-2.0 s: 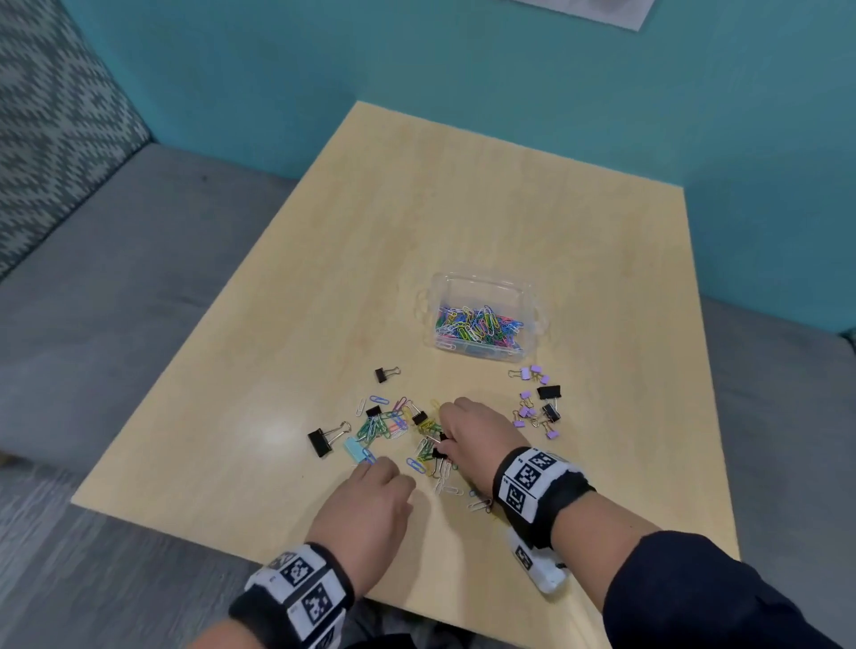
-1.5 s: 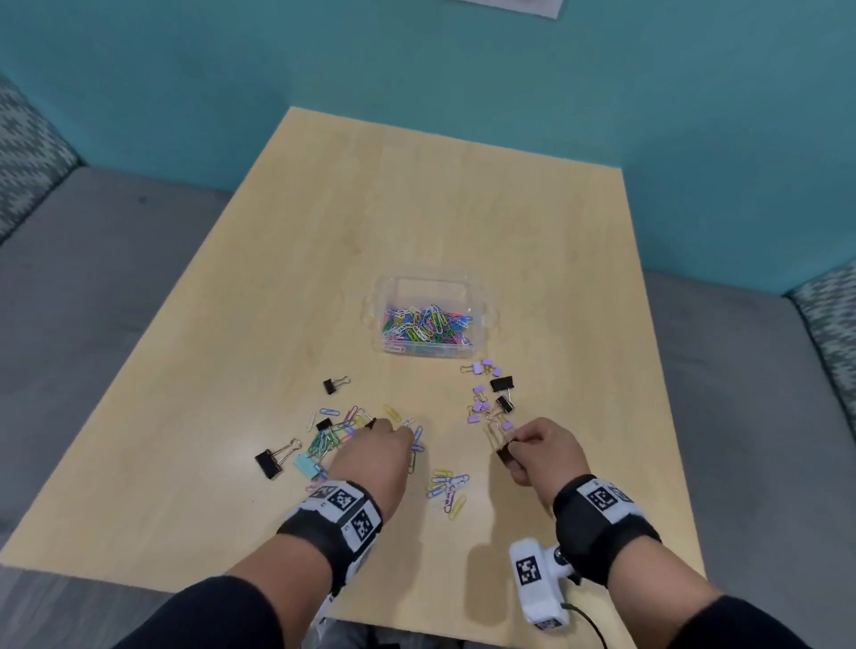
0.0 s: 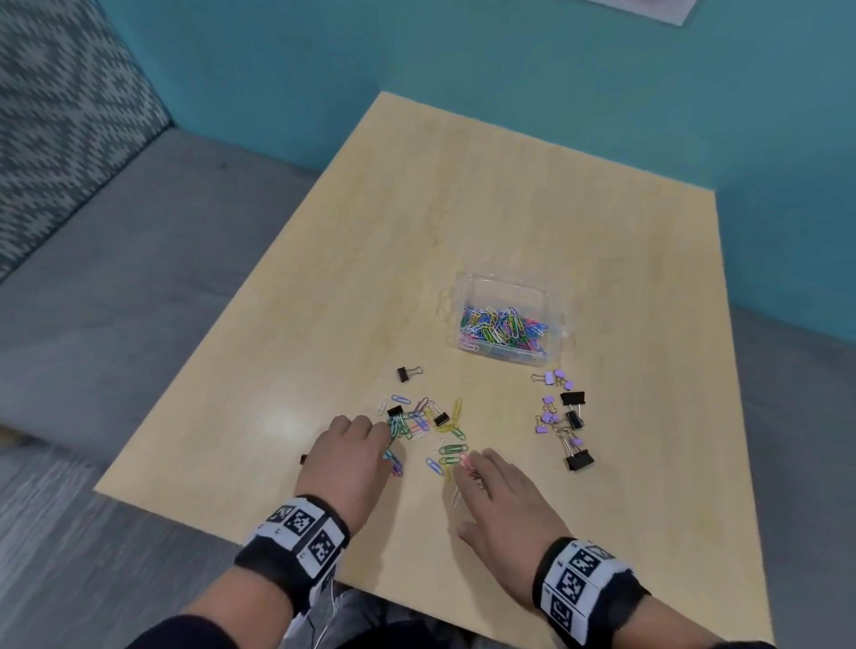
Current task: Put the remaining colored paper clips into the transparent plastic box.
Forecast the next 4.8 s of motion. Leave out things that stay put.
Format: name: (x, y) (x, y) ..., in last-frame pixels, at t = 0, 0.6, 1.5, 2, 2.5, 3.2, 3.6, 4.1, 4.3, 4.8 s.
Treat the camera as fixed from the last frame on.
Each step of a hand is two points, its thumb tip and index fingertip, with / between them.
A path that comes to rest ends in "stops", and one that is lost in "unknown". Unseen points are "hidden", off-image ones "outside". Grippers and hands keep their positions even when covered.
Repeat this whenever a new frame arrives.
teal binder clip: hidden (376, 453) (338, 422) (318, 406) stops
small black binder clip: (395, 411) (395, 411) (395, 411) (395, 411) (397, 416) (400, 423) (375, 410) (348, 388) stops
bunch of colored paper clips: (435, 439) (435, 439) (435, 439) (435, 439) (435, 439) (435, 439) (435, 439) (458, 455) (470, 463) (489, 481)
left hand: (374, 482)/(373, 459) (370, 469)/(381, 447) (336, 416)/(351, 393) (446, 501)/(425, 443) (364, 453)/(393, 429) (403, 425)/(398, 425) (373, 403)/(381, 402) (440, 450)/(413, 403) (463, 481)/(436, 424) (469, 490)/(471, 446)
right hand: (464, 529)/(462, 476) (441, 418)/(447, 410) (521, 418)/(518, 406) (490, 491)/(483, 463) (496, 510)/(488, 483) (506, 508)/(496, 480) (509, 510)/(499, 482) (509, 512)/(498, 485) (507, 512)/(498, 488) (517, 513)/(508, 485)

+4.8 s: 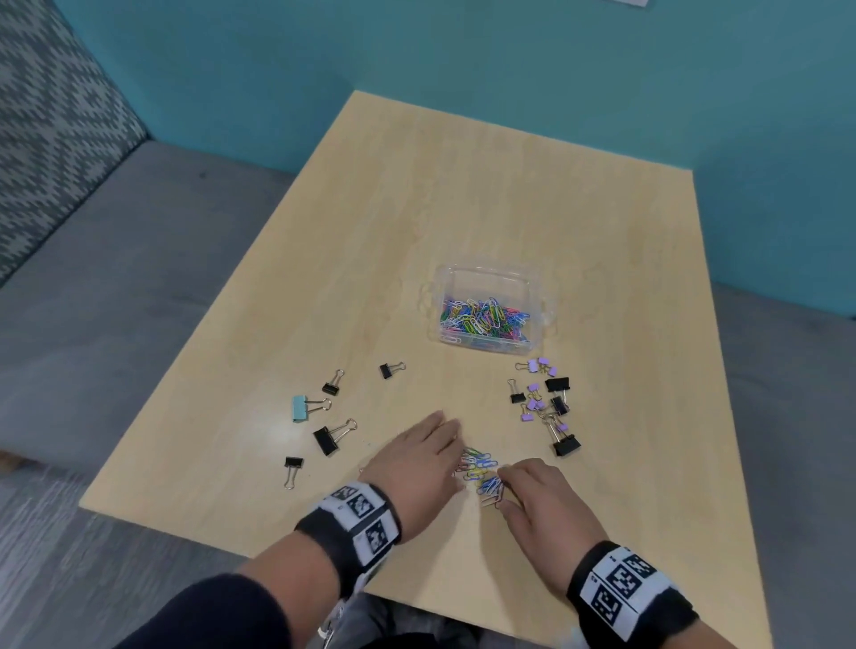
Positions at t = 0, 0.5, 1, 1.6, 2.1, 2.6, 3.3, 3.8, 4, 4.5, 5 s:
bunch of colored paper clips: (480, 472) (453, 457) (454, 452) (461, 458) (461, 458) (457, 464) (451, 457) (452, 451) (458, 456) stops
left hand: (456, 482)/(457, 438) (431, 479)/(432, 427) (425, 456)/(436, 457) (436, 415)/(439, 420) (465, 295)/(469, 290) (429, 466)/(449, 440) (439, 465)/(437, 450) (432, 448)/(428, 450) (433, 436)/(427, 442) (444, 364)/(443, 366) (443, 350)/(454, 348)
right hand: (504, 502)/(494, 474) (466, 483)/(467, 427) (490, 467)/(470, 459) (497, 428)/(497, 430) (513, 308)/(505, 299) (492, 490)/(471, 444) (466, 470)/(461, 451) (480, 456)/(474, 456) (491, 447)/(484, 452) (506, 374)/(509, 373) (526, 352)/(516, 341)

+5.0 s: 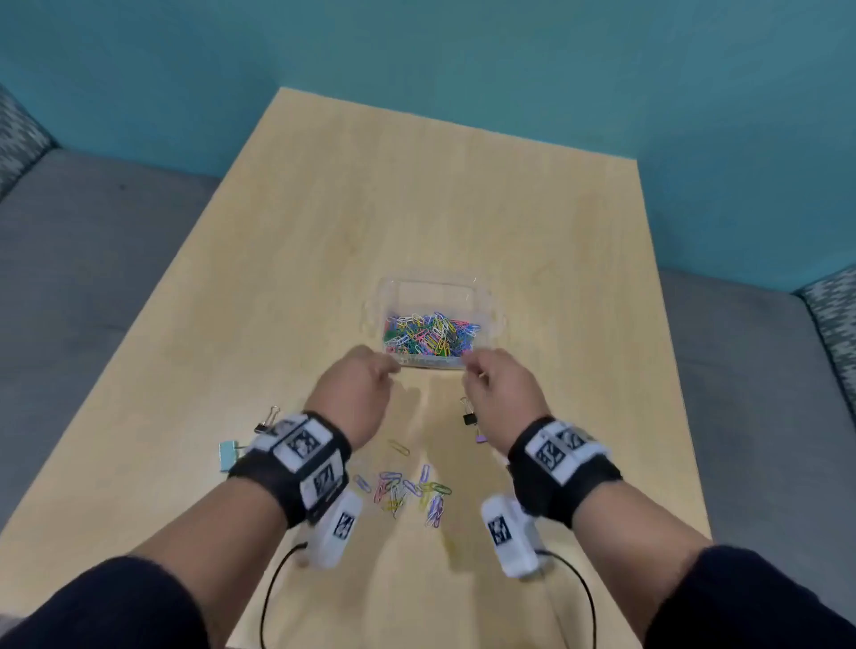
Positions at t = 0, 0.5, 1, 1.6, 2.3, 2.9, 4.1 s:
bunch of colored paper clips: (408, 490) (402, 504) (408, 483) (415, 471) (432, 336) stops
left hand: (384, 378)/(397, 373) (360, 527)/(357, 487) (386, 497)/(388, 489) (384, 472)/(380, 479) (412, 323)/(414, 318) (407, 511)/(398, 478) (390, 430)/(377, 438)
right hand: (472, 374)/(463, 362) (452, 544)/(440, 492) (435, 501)/(422, 485) (438, 469)/(440, 474) (460, 326)/(460, 324) (423, 503)/(415, 463) (459, 439)/(460, 441)

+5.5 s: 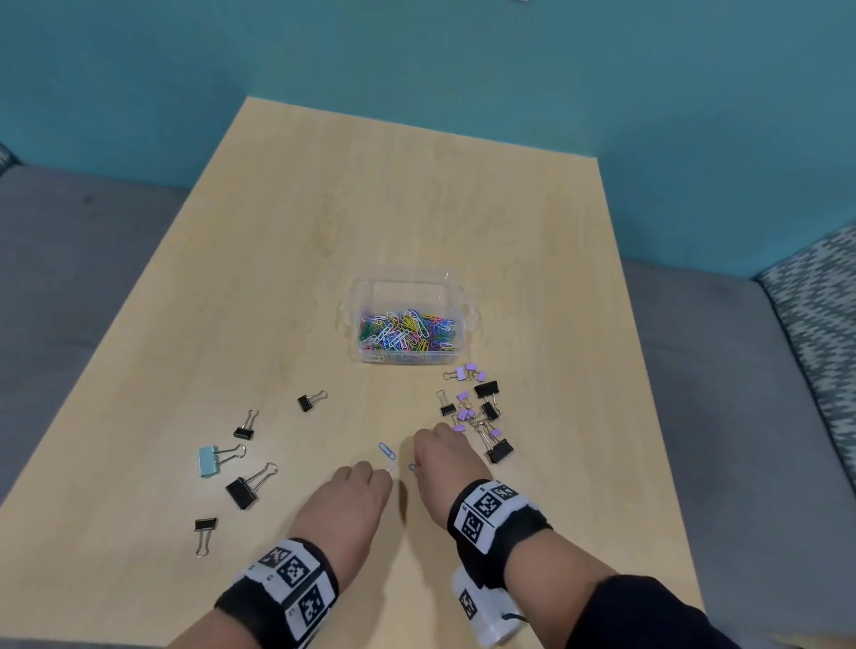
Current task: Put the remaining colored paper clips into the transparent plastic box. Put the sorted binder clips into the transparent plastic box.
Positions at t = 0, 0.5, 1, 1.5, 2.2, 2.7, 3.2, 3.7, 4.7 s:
large black binder clip: (242, 492) (242, 492) (242, 492) (242, 492) (242, 492) (242, 492) (242, 492) (242, 492) (241, 431)
large black binder clip: (499, 451) (499, 451) (499, 451) (499, 451) (499, 451) (499, 451) (495, 452) (524, 458) (526, 387)
purple binder clip: (495, 434) (495, 434) (495, 434) (495, 434) (495, 434) (495, 434) (495, 434) (495, 434) (510, 380)
left hand: (327, 557)/(365, 521) (386, 464)/(378, 448) (370, 455)/(381, 452) (367, 468)/(376, 469) (375, 313)/(375, 301) (195, 473)/(173, 469) (228, 520)/(211, 532) (201, 493)/(214, 493) (260, 416)/(258, 395)
right hand: (432, 469)/(422, 461) (439, 472)/(424, 466) (444, 477)/(427, 471) (447, 483)/(432, 484) (442, 315)/(442, 304) (497, 457)/(509, 443) (493, 462)/(495, 445) (506, 432)/(522, 444) (507, 367)/(508, 366)

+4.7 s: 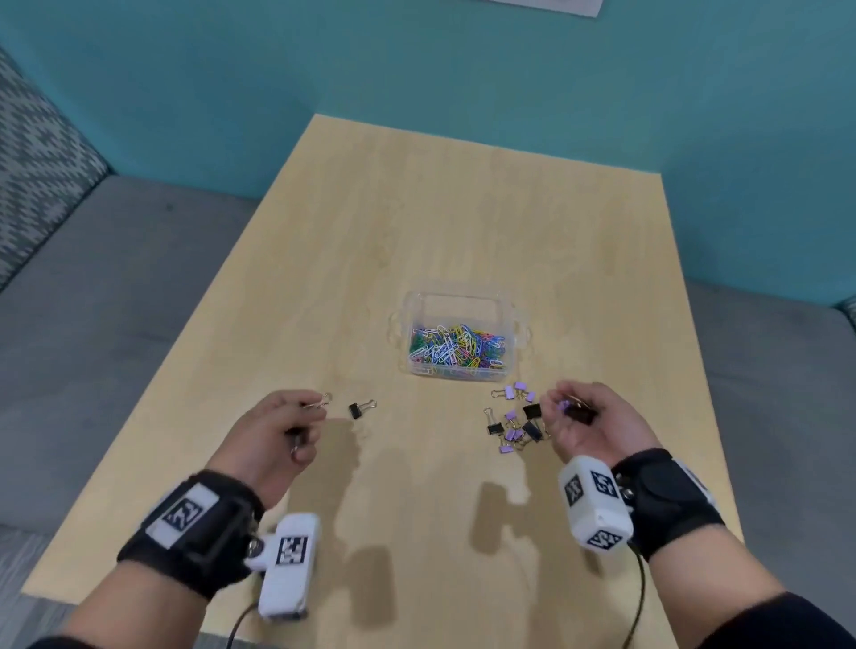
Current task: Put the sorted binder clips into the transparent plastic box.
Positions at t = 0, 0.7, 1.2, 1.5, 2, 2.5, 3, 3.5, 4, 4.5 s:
teal binder clip: (265, 459) (265, 459) (265, 459) (277, 450) hidden hidden hidden hidden hidden (450, 318)
large black binder clip: (297, 434) (426, 317) stops
large black binder clip: (580, 412) (469, 318) stops
small black binder clip: (297, 434) (297, 434) (297, 434) (297, 434) (297, 434) (302, 430) (306, 426) (356, 349) hidden hidden
large black binder clip: (532, 411) (532, 411) (532, 411) (552, 414) (586, 419) hidden hidden hidden (595, 428) (512, 304)
medium black binder clip: (532, 431) (532, 431) (532, 431) (532, 431) (532, 431) (526, 426) (528, 424) (557, 428) (590, 433) (509, 310)
purple binder clip: (564, 404) (479, 301) stops
left hand: (317, 421)/(316, 401) (445, 282)/(449, 273) (287, 410)/(260, 401) (304, 449)/(280, 435) (287, 448)/(276, 449) (310, 420)/(277, 424) (313, 431)/(296, 430) (368, 350)/(367, 355) (458, 291)/(456, 280) (365, 413)/(357, 400)
right hand: (561, 390)/(563, 390) (484, 283)/(485, 283) (549, 409)/(549, 400) (520, 404)/(541, 398) (576, 411)/(577, 412) (543, 435)/(523, 418) (539, 427)/(539, 425) (533, 422)/(530, 407) (582, 399)/(576, 410) (497, 292)/(498, 292)

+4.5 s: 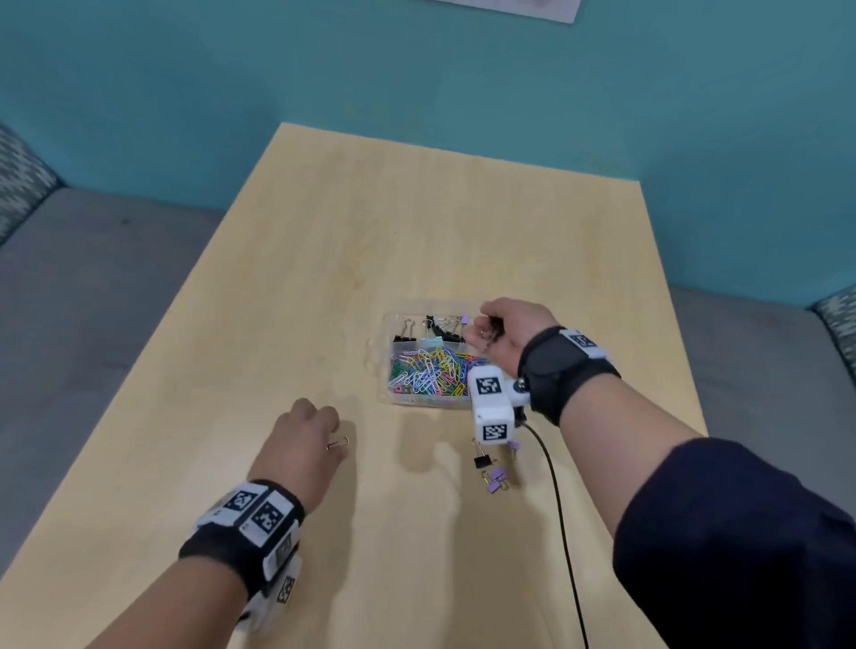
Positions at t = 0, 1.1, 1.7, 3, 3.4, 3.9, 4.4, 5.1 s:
small black binder clip: (483, 462) (484, 466) (451, 408) (405, 323) stops
large black binder clip: (496, 325) (440, 318) stops
pair of purple binder clips: hidden (509, 416) (524, 409) (576, 419) (530, 343) (456, 322) stops
purple binder clip: (492, 487) (492, 487) (492, 487) (492, 487) (492, 487) (492, 487) (492, 487) (461, 465)
left hand: (342, 451)/(332, 437) (469, 463)/(486, 461) (462, 420)/(444, 413) (493, 479)/(501, 462) (448, 496)/(471, 472) (438, 494)/(465, 485) (462, 486)/(479, 469) (494, 479)/(488, 473)
right hand: (481, 314)/(482, 315) (529, 457)/(516, 452) (530, 416)/(550, 406) (569, 409)/(562, 397) (521, 323)/(515, 321) (526, 359)/(516, 359) (515, 442)/(520, 440) (515, 465)/(528, 464)

